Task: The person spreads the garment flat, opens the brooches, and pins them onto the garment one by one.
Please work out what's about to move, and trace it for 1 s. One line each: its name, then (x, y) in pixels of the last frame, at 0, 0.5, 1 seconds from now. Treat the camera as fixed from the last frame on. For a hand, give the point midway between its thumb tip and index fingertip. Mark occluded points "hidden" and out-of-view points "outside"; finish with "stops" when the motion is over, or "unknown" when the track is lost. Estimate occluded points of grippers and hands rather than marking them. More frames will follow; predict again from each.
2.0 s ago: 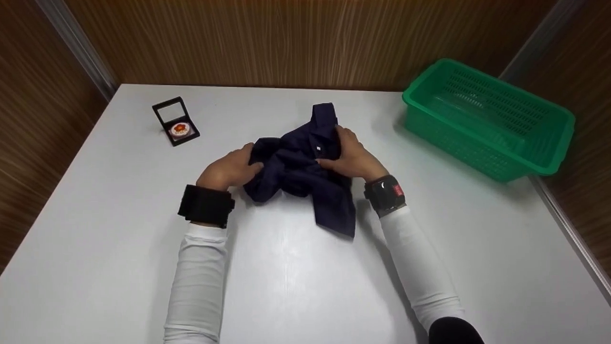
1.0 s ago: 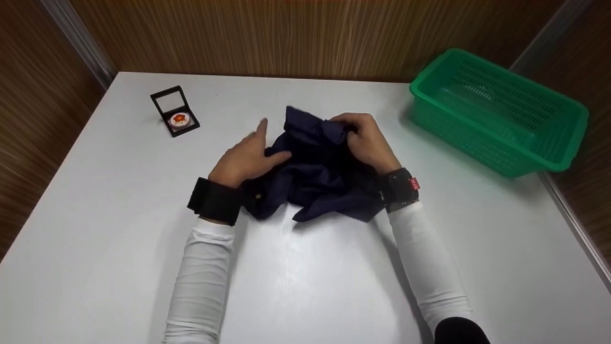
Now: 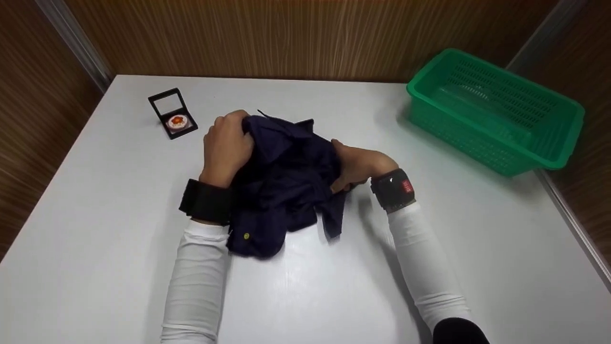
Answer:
navy shirt with yellow buttons: (284, 182) (296, 171) (320, 183)
left hand: (254, 127) (293, 121) (352, 210)
right hand: (334, 167) (320, 134) (351, 117)

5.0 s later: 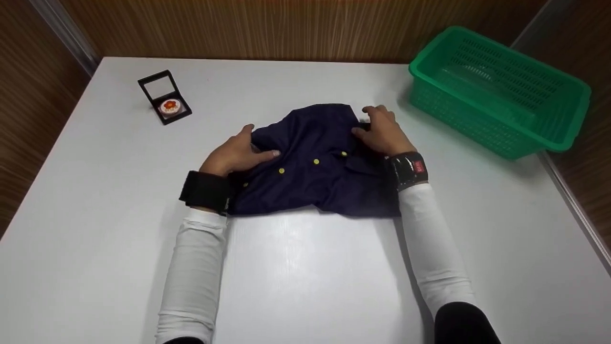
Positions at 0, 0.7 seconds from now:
left hand: (272, 139) (254, 98)

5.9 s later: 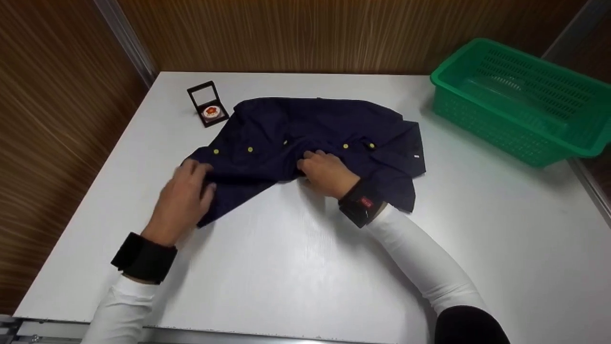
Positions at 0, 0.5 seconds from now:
left hand: (218, 175) (237, 215)

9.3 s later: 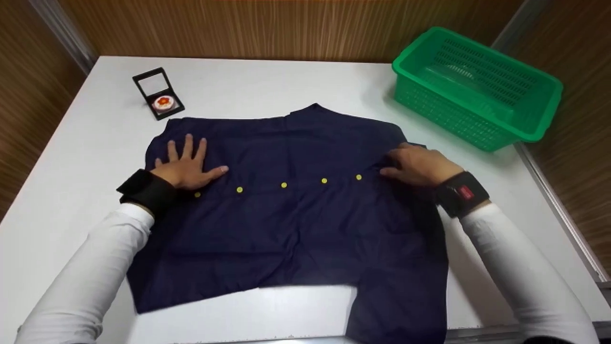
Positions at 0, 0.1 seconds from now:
right hand: (387, 161) (385, 147)

